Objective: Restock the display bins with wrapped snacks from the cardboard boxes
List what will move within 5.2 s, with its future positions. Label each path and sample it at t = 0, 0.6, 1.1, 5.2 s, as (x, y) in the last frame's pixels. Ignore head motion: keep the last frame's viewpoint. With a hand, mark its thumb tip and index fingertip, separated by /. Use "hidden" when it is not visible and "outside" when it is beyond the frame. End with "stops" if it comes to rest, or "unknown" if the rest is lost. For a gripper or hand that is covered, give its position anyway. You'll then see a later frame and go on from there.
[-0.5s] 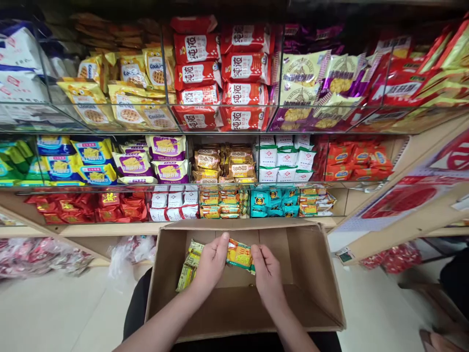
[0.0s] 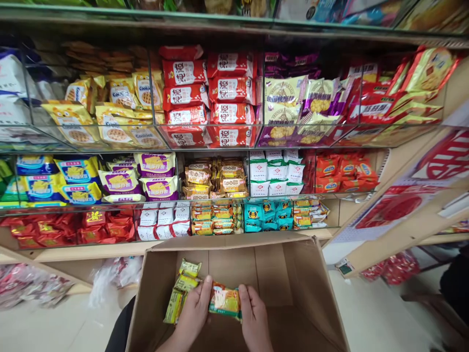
left hand: (214, 276)/(212, 300) (216, 276)/(212, 294) (218, 277)/(213, 294) (201, 285)/(200, 279)
right hand: (242, 285)/(239, 301) (238, 282)/(236, 298) (234, 290)/(231, 292) unknown

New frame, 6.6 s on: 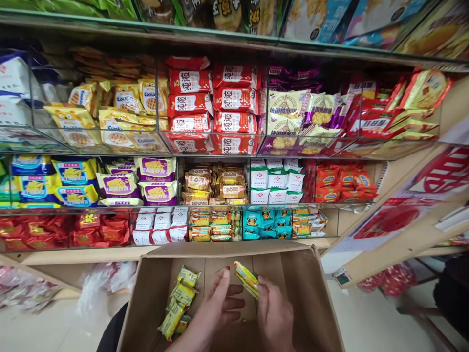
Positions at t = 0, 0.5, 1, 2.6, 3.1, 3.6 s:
yellow and orange snack packet: (248, 280) (228, 281) (224, 275) (165, 228) stops
left hand: (228, 268)/(234, 269) (217, 261)/(234, 257) (223, 282)/(220, 253) (165, 229)/(161, 224) (164, 230)/(160, 225) (164, 234)/(161, 227)
right hand: (260, 288)/(257, 278) (250, 298)/(254, 274) (224, 292)/(226, 273) unknown

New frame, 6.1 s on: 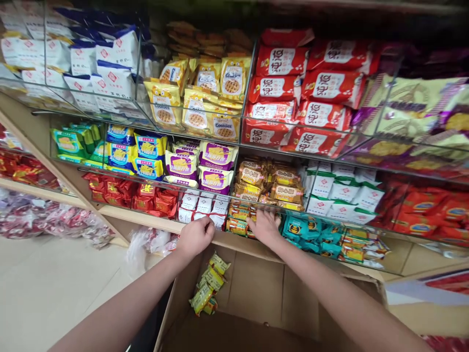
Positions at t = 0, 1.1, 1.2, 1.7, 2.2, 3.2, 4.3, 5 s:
yellow and orange snack packet: hidden (223, 277) (233, 280) (291, 292) (300, 281) (294, 298) (265, 213) hidden
left hand: (211, 224)/(211, 228) (219, 286)/(224, 275) (231, 288)/(234, 277) (288, 276)/(282, 275) (290, 268)/(289, 270) (302, 288)/(289, 269) (226, 225)/(221, 226) (223, 223)/(220, 228)
right hand: (249, 218)/(255, 212) (305, 270)/(303, 259) (304, 278)/(303, 264) (311, 286)/(307, 277) (317, 305)/(314, 304) (300, 313)/(296, 301) (268, 216)/(269, 212) (250, 209)/(248, 207)

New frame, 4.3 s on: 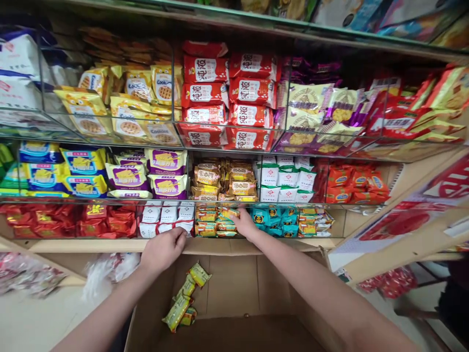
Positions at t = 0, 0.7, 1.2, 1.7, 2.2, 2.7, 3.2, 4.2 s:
yellow and orange snack packet: (199, 275) (199, 275) (199, 275) (199, 275) (199, 275) (206, 284) (231, 312) (240, 293)
left hand: (187, 233)/(184, 236) (184, 233)/(182, 239) (183, 233)/(182, 239) (182, 232)/(181, 238) (183, 235)/(181, 242) (182, 237)/(185, 235) (230, 286)/(234, 292) (231, 289)/(230, 280)
right hand: (232, 216)/(233, 212) (216, 212)/(215, 211) unknown

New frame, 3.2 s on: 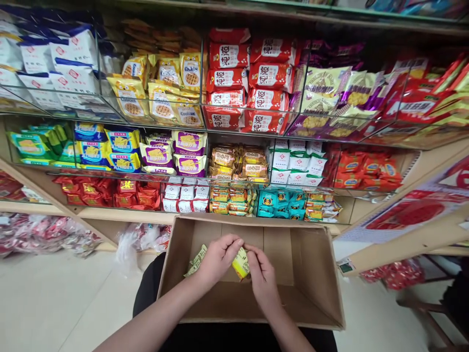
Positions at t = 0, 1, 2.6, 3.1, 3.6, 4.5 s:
yellow and orange snack packet: (241, 262) (250, 249) hidden hidden hidden hidden
left hand: (242, 242)/(244, 249) (242, 243)/(241, 239) (206, 209)/(204, 215) (206, 208)/(204, 214) (204, 208)/(203, 214) (204, 280)/(214, 251)
right hand: (250, 254)/(242, 247) (256, 255)/(258, 245) (227, 192)/(228, 191) (225, 190)/(227, 193) (224, 193)/(225, 194) unknown

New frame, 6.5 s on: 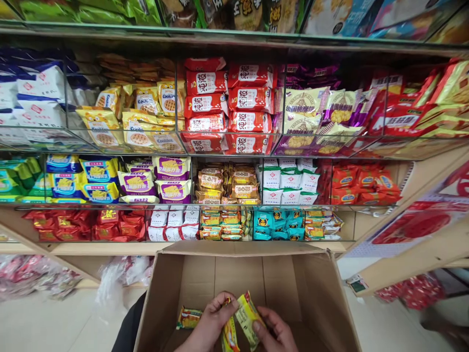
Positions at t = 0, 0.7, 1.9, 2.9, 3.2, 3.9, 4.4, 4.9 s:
yellow and orange snack packet: (249, 319) (255, 298) (233, 231) hidden hidden hidden hidden hidden
yellow and orange snack packet: (230, 334) (237, 329) (193, 244) (199, 245) (234, 267) (248, 272) (256, 260) (236, 220)
left hand: (238, 298)/(236, 307) (248, 292)/(245, 275) (198, 228)/(199, 227) (198, 222)/(199, 233) (231, 245)/(234, 246) (244, 269)/(236, 238) (229, 265)/(229, 245) (195, 238)/(196, 238)
right hand: (255, 322)/(249, 311) (268, 324)/(265, 313) (240, 234)/(239, 227) (216, 262)/(220, 241) (247, 266)/(243, 263) (263, 279)/(262, 260) (264, 270)/(266, 260) (243, 222)/(243, 217)

